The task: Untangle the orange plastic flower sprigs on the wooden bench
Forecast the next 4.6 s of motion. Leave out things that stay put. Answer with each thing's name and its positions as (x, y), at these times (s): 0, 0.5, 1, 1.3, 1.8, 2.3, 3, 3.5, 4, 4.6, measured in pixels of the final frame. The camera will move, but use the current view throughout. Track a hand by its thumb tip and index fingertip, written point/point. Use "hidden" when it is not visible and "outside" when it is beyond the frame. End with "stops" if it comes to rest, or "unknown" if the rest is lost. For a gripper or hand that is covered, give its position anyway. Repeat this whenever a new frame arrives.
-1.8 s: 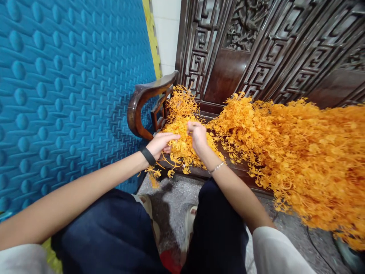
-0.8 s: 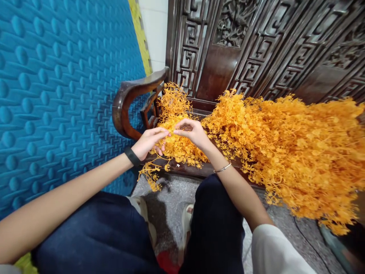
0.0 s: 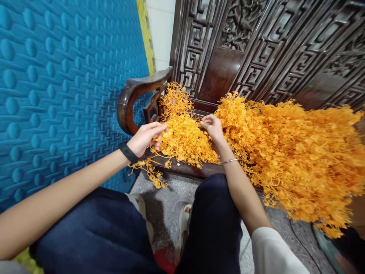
orange plastic flower sprig: (151, 160) (152, 159) (155, 158) (153, 157) (155, 158) (159, 157) (156, 159) (147, 170) (157, 166) (150, 161)
left hand: (168, 128)/(166, 133) (164, 126)/(165, 130) (172, 129)/(169, 129) (169, 128)/(163, 132) (168, 130)/(168, 134) (172, 123)/(165, 131) (169, 127)/(164, 135) (155, 127)/(156, 136) (165, 128)/(166, 137) (156, 122)/(155, 132)
right hand: (201, 121)/(204, 119) (196, 136)/(196, 135) (169, 136)/(174, 137) (169, 131)/(175, 129) (171, 129)/(175, 128) (174, 127)/(178, 126) (170, 131)/(175, 131) (209, 129)/(213, 128) (205, 127)/(205, 128) (189, 157)/(185, 159)

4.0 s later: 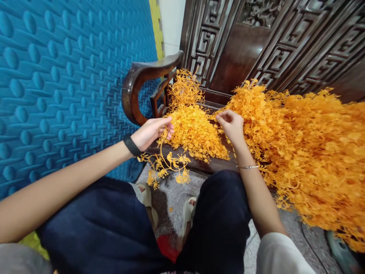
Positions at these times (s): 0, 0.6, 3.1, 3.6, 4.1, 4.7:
orange plastic flower sprig: (162, 158) (155, 152) (156, 156) (155, 156) (152, 157) (152, 155)
left hand: (173, 118)/(173, 128) (163, 111)/(161, 121) (167, 126)/(162, 131) (164, 129)/(158, 134) (162, 130)/(155, 136) (166, 121)/(159, 129)
right hand: (216, 118)/(216, 119) (198, 150)/(192, 152) unknown

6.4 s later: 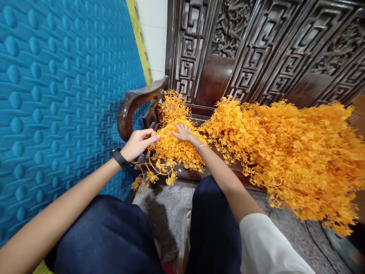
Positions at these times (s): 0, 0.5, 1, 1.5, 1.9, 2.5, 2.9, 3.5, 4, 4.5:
orange plastic flower sprig: (152, 167) (151, 182) (146, 179) (156, 179) (149, 186) (150, 182) (161, 176) (154, 175) (156, 171) (157, 170)
left hand: (162, 136)/(157, 144) (167, 150)/(159, 157) (163, 147)/(157, 155) (168, 144)/(165, 150) (163, 146)/(161, 152) (158, 145)/(156, 155) (166, 140)/(165, 151) (166, 159)/(162, 154) (163, 146)/(155, 146) (164, 147)/(156, 144)
right hand: (170, 132)/(174, 124) (172, 130)/(178, 117) (185, 127)/(180, 121) (163, 143)/(162, 140) (162, 141)/(167, 140) (187, 131)/(186, 129) (166, 144)/(168, 146) (158, 158)/(162, 157) (163, 148)/(164, 144) (161, 149)/(163, 146)

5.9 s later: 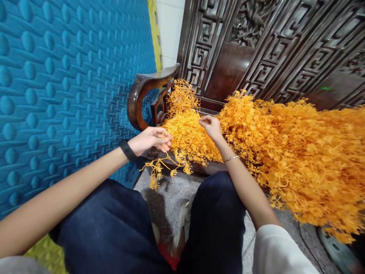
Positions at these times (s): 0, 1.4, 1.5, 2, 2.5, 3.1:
orange plastic flower sprig: (165, 161) (158, 163) (157, 163) (164, 160) (175, 152) (174, 146)
left hand: (171, 141)/(171, 140) (177, 150)/(175, 145) (178, 150)/(176, 148) (173, 139)/(169, 143) (177, 133)/(170, 137) (174, 129)/(166, 137)
right hand: (199, 123)/(199, 122) (170, 141)/(172, 136) (171, 140)/(174, 136) (179, 129)/(184, 125) (186, 118)/(194, 117) (208, 120)/(213, 118)

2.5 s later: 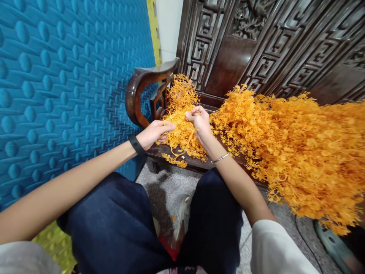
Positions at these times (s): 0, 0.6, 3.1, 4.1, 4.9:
orange plastic flower sprig: (174, 146) (173, 140) (164, 142) (164, 148) (147, 136)
left hand: (176, 128)/(169, 132) (173, 123)/(165, 131) (166, 123)/(159, 131) (170, 130)/(163, 139) (143, 102)/(138, 123)
right hand: (185, 113)/(193, 112) (208, 115)/(212, 113) unknown

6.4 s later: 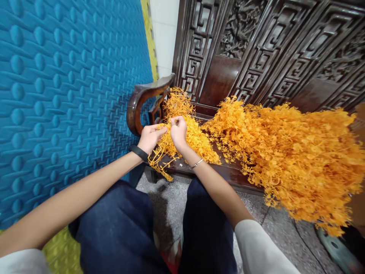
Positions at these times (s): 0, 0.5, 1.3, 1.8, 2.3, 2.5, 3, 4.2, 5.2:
orange plastic flower sprig: (160, 155) (161, 163) (155, 171) (161, 164) (164, 162) (164, 161) (165, 168) (160, 162) (154, 160)
left hand: (173, 132)/(166, 134) (164, 138)/(159, 148) (173, 147)/(160, 158) (174, 146)/(167, 151) (170, 135)/(167, 143) (172, 132)/(166, 140) (171, 140)/(168, 150) (163, 142)/(165, 148) (167, 142)/(160, 152)
right hand: (173, 118)/(173, 120) (195, 130)/(197, 130) (195, 129)/(190, 128) (167, 141)/(169, 139) (170, 130)/(172, 129) (171, 127)/(172, 126) (210, 117)/(211, 117) (176, 153)/(170, 148) (165, 137)/(168, 137)

